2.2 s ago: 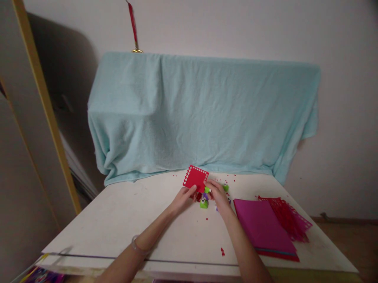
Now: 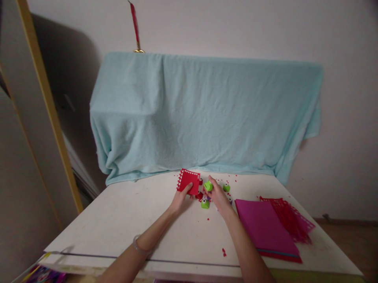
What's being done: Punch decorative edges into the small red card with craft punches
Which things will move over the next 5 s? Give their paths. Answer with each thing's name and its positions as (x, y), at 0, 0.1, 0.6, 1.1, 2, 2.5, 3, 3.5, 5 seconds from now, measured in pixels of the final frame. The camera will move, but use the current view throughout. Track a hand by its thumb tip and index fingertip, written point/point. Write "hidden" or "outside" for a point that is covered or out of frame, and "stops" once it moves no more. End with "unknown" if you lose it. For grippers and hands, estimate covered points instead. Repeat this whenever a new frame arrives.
small red card with punched edges: (189, 182) (189, 181) (189, 183) (190, 183) (190, 183) (191, 183) (191, 184) (193, 184) (194, 188)
green frog craft punch: (209, 186) (207, 187) (204, 187) (205, 186) (204, 188) (205, 188) (204, 189) stops
left hand: (193, 183)/(197, 187) (193, 183)/(197, 187) (194, 184)/(195, 190) (195, 185)/(195, 191) (195, 184)/(196, 193) (196, 185)/(198, 193) (197, 185)/(199, 194) (196, 185)/(197, 195) (195, 188)/(196, 194)
right hand: (210, 177)/(206, 187) (208, 178)/(204, 186) (205, 180)/(203, 189) (205, 180)/(203, 189) (206, 180)/(204, 191) (205, 181)/(204, 191) (201, 183)/(201, 189) (197, 190)/(198, 192) (196, 192)/(197, 194)

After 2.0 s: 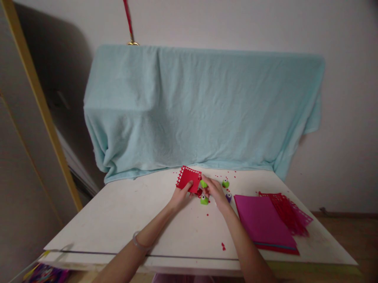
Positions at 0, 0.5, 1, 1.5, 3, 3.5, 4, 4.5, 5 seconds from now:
right hand: (205, 177)/(203, 187) (204, 177)/(204, 188) (200, 180)/(200, 186) (196, 187)/(197, 188) (195, 188)/(196, 191) (195, 187)/(196, 190) (195, 188)/(196, 190) (196, 187)/(198, 190) (196, 185)/(198, 188)

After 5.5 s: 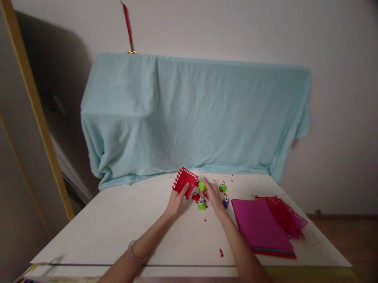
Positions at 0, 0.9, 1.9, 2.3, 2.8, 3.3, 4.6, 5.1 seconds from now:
small red card with punched edges: (185, 182) (185, 181) (186, 182) (186, 181) (187, 182) (187, 183) (178, 178) (183, 180)
green frog craft punch: (202, 186) (220, 172) hidden hidden (216, 198) stops
purple frog craft punch: hidden (219, 209) (219, 209) (219, 209) (219, 209) (219, 209) (197, 185) (194, 184)
left hand: (189, 184)/(191, 187) (189, 184)/(190, 191) (188, 185)/(189, 194) (188, 185)/(189, 195) (188, 185)/(188, 196) (188, 184)/(188, 195) (182, 181)/(184, 192) (186, 184)/(187, 193)
right hand: (205, 180)/(201, 192) (222, 173)/(222, 168) (211, 189)/(215, 184) (208, 189)/(213, 187) (226, 177)/(226, 179) (228, 176)/(228, 179) (192, 187)/(194, 183) (195, 182)/(194, 183)

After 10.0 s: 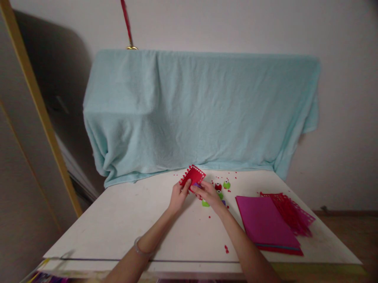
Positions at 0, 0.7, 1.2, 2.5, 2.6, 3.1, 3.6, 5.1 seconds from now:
small red card with punched edges: (193, 178) (192, 178) (192, 177) (182, 172) (182, 173) (178, 173) (179, 174) (189, 176)
purple frog craft punch: (197, 186) (197, 186) (198, 186) (206, 180) (207, 180) (206, 181) (201, 184) (199, 188)
left hand: (190, 181)/(189, 192) (190, 181)/(189, 193) (192, 182)/(192, 192) (185, 176)/(185, 190) (185, 176)/(185, 189) (182, 175)/(183, 186) (182, 175)/(182, 186) (192, 180)/(192, 192)

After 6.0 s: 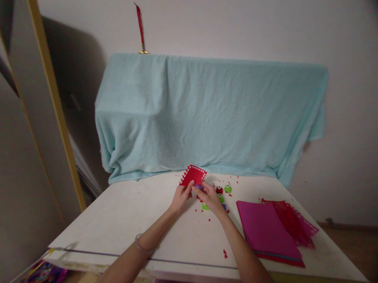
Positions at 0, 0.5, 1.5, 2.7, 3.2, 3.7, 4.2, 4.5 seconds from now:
right hand: (195, 189)/(195, 189) (195, 189)/(195, 190) (193, 189)/(195, 193) (206, 179)/(202, 185) (205, 180)/(200, 185) (206, 179)/(203, 185) (204, 180)/(202, 188) (204, 180)/(202, 189)

